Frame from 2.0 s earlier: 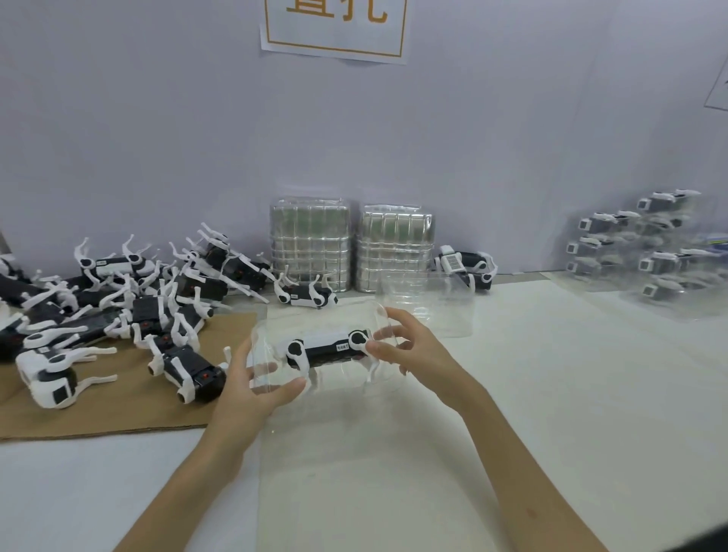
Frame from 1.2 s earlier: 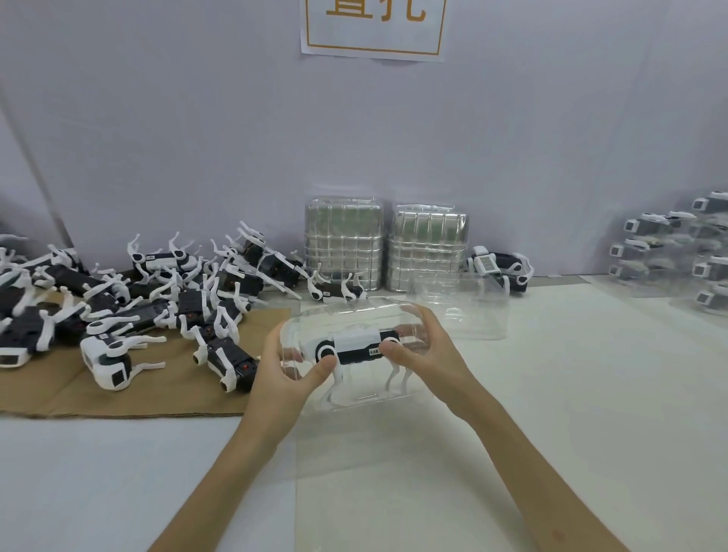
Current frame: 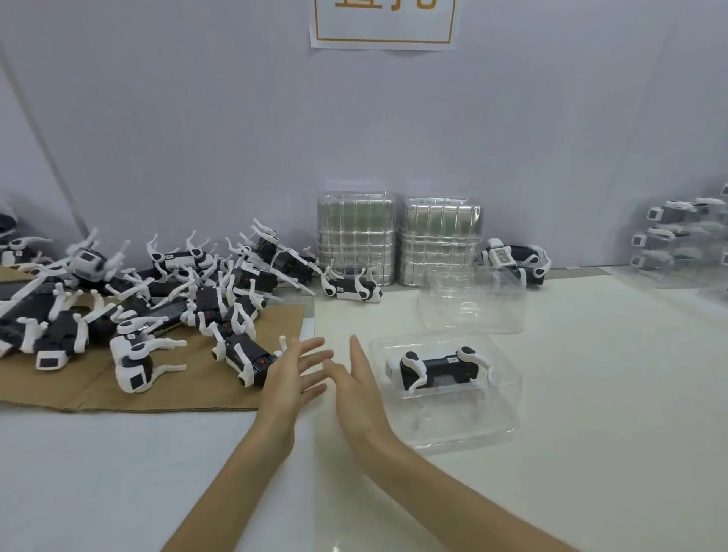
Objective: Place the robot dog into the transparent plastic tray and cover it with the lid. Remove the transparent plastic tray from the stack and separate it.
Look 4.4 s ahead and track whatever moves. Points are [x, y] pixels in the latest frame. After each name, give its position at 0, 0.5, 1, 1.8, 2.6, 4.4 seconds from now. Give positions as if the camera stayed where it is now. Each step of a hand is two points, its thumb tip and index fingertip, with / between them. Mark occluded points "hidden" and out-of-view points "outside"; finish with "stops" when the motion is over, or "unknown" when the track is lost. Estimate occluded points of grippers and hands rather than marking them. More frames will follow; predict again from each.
black and white robot dog: [439, 369] [554, 352] [659, 335] stops
clear plastic tray: [446, 389] [566, 368] [649, 332] stops
clear plastic tray: [471, 299] [471, 299] [471, 299] [432, 320] [343, 320] [359, 430]
left hand: [298, 336]/[328, 340] [313, 349]/[338, 347] [319, 350]/[340, 353] [347, 372]/[359, 368] [349, 345]/[350, 352] [319, 332]/[353, 339]
right hand: [325, 361]/[347, 329] [467, 357]/[464, 339] [482, 346]/[472, 337] [440, 302]/[426, 296] [376, 342]/[370, 332] [397, 344]/[369, 330]

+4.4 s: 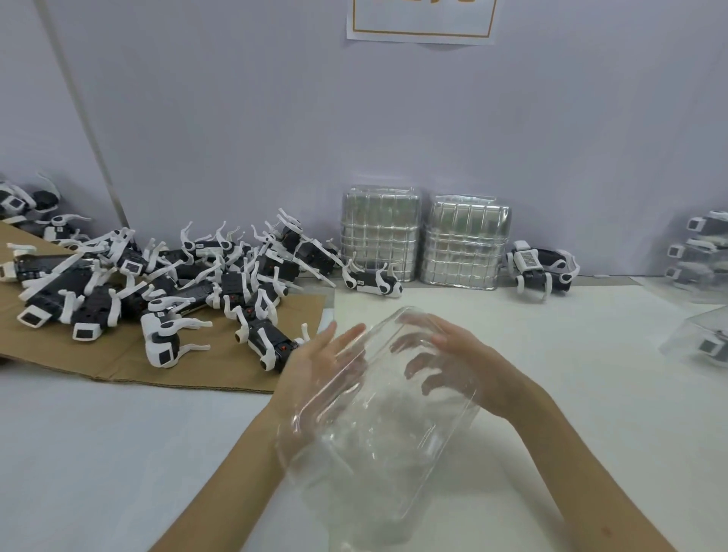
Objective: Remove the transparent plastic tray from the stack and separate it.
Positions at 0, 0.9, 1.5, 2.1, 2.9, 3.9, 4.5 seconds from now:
clear plastic tray: [378, 421] [369, 330] [364, 330] [366, 340] [351, 301] [395, 288] [387, 292]
clear plastic tray: hidden hidden [434, 277] [472, 326] [485, 332] stops
left hand: [343, 322]/[375, 331] [363, 346]/[347, 327] [354, 337]/[341, 326] [349, 333]/[349, 335] [379, 347]/[399, 343] [308, 341]/[301, 323] [384, 355]/[397, 349]
right hand: [421, 339]/[392, 324] [421, 321]/[418, 322] [455, 299]/[454, 294] [477, 318]/[475, 304] [374, 355]/[377, 346] [425, 330]/[421, 311] [387, 335]/[402, 323]

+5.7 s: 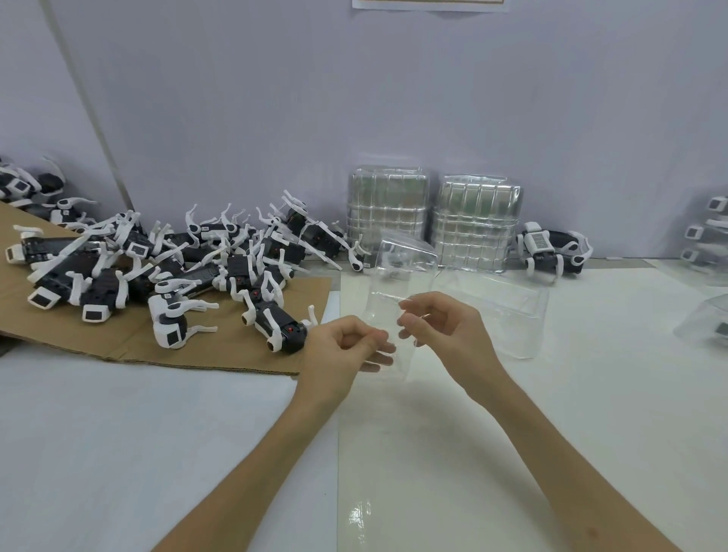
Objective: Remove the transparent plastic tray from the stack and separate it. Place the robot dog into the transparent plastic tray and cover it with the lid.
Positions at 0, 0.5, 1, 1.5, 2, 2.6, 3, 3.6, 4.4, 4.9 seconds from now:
clear plastic tray: [398, 302] [398, 342] [418, 358] [418, 358] [418, 358] [418, 358] [419, 368] [412, 369] [411, 362] [403, 359]
black and white robot dog: [279, 326] [279, 321] [337, 291] [384, 299] [381, 298] [435, 294] [418, 332] [417, 339] [421, 345] [407, 342]
left hand: [382, 332]/[383, 341] [306, 320]/[295, 313] [369, 312]/[365, 303] [421, 351]/[422, 346] [418, 348]/[414, 350] [366, 335]/[362, 298] [363, 338]/[374, 291] [358, 337]/[390, 311] [365, 327]/[355, 314] [367, 341]/[344, 313]
right hand: [400, 316]/[401, 306] [414, 344]/[390, 328] [439, 296]/[427, 291] [420, 308]/[413, 286] [403, 315]/[412, 277] [464, 290]/[467, 268] [437, 318]/[425, 315] [438, 323]/[423, 327] [467, 309]/[448, 301] [448, 344]/[422, 312]

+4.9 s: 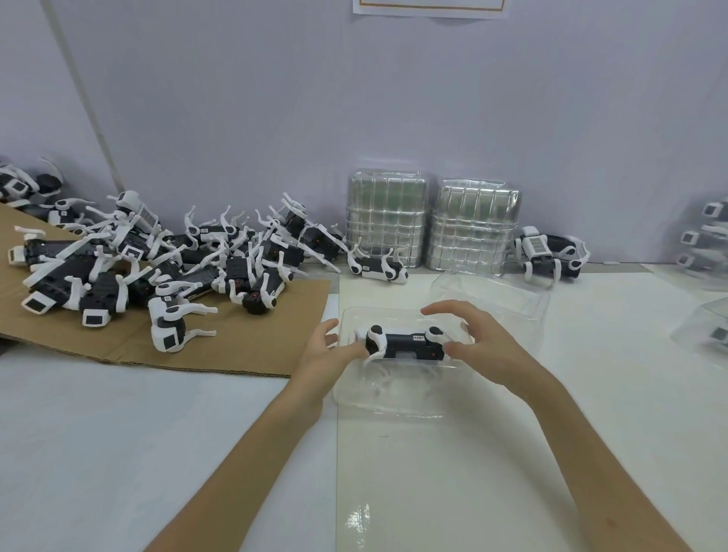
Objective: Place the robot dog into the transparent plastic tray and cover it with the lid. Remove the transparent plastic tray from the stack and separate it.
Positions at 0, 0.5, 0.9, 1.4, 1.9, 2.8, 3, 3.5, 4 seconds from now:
clear plastic tray: [403, 362] [408, 362] [410, 360] [429, 355] [509, 349] [641, 299] stops
clear plastic tray: [494, 310] [493, 296] [487, 292] [487, 292] [487, 292] [487, 292] [487, 292] [459, 296] [370, 291]
black and white robot dog: [406, 345] [406, 340] [410, 341] [411, 340] [519, 333] [638, 287] stops
left hand: [366, 344]/[343, 315] [366, 331]/[378, 318] [379, 334]/[389, 335] [359, 331]/[369, 304] [336, 325]/[351, 309] [341, 329]/[358, 312] [342, 332]/[359, 315] [364, 347]/[377, 340] [382, 327]/[401, 321]
right hand: [447, 347]/[421, 315] [489, 307]/[488, 318] [464, 306]/[444, 300] [389, 329]/[376, 309] [443, 305]/[435, 269] [504, 322]/[507, 299] [478, 321]/[486, 291] [460, 294]/[454, 284] [393, 323]/[398, 295]

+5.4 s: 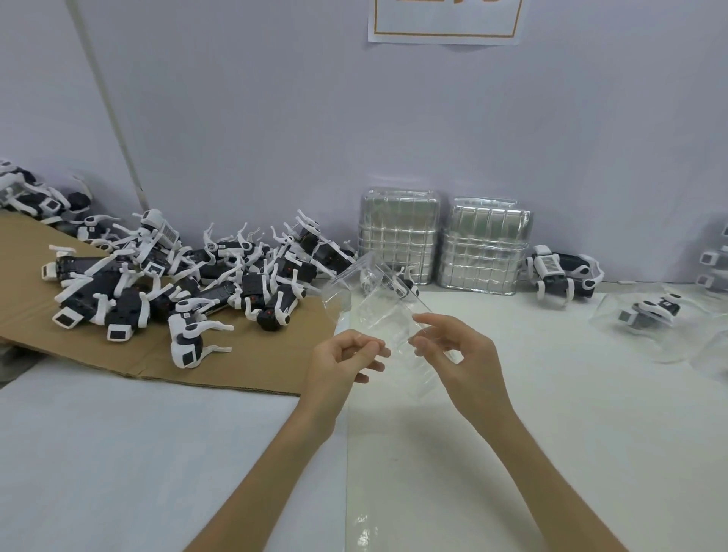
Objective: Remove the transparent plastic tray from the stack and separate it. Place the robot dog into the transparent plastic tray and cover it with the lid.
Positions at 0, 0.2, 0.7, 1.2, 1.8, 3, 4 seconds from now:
clear plastic tray: [381, 321] [377, 326] [401, 355] [406, 394] [406, 394] [406, 394] [413, 393]
black and white robot dog: [190, 340] [190, 340] [195, 328] [229, 311] [398, 347] [410, 354] [411, 365]
left hand: [375, 341]/[382, 345] [373, 343]/[376, 353] [247, 333]/[221, 301] [220, 322]/[220, 289] [355, 325]/[362, 302] [344, 358]/[380, 329] [351, 353]/[362, 325]
right hand: [412, 339]/[412, 318] [408, 343]/[410, 322] [425, 359]/[414, 340] [445, 344]/[425, 344] [424, 335]/[421, 326] [437, 352]/[429, 332] [449, 352]/[434, 336]

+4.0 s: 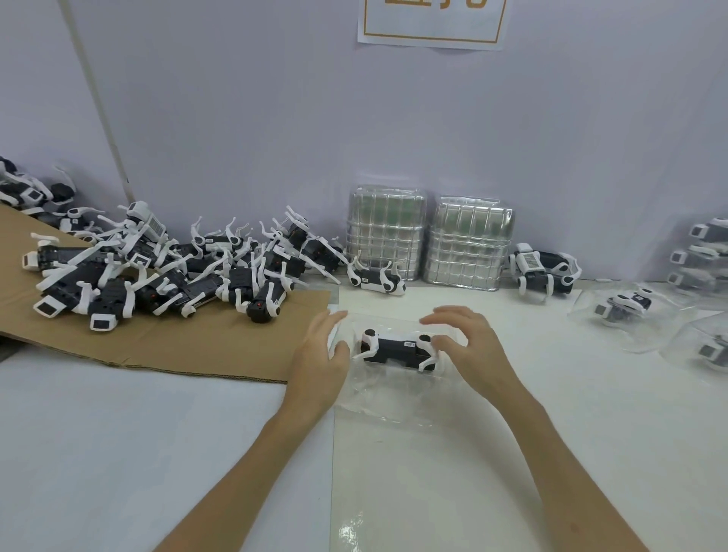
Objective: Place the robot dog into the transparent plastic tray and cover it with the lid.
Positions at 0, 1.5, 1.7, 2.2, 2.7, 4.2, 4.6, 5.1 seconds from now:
clear plastic tray: [398, 373] [386, 330] [387, 327] [382, 330] [383, 331] [433, 365] [448, 365] [624, 366]
black and white robot dog: [397, 351] [385, 324] [386, 323] [380, 324] [383, 325] [413, 348] [446, 348] [617, 349]
left hand: [339, 340]/[349, 314] [369, 341]/[333, 291] [372, 341]/[336, 289] [365, 343]/[326, 299] [374, 348]/[326, 295] [363, 333]/[359, 319] [305, 317]/[314, 313] [319, 322]/[326, 322]
right hand: [434, 339]/[419, 323] [421, 328]/[440, 290] [421, 325]/[436, 292] [420, 328]/[434, 289] [381, 391]/[362, 347] [425, 342]/[405, 337] [342, 351]/[373, 320] [533, 350]/[535, 341]

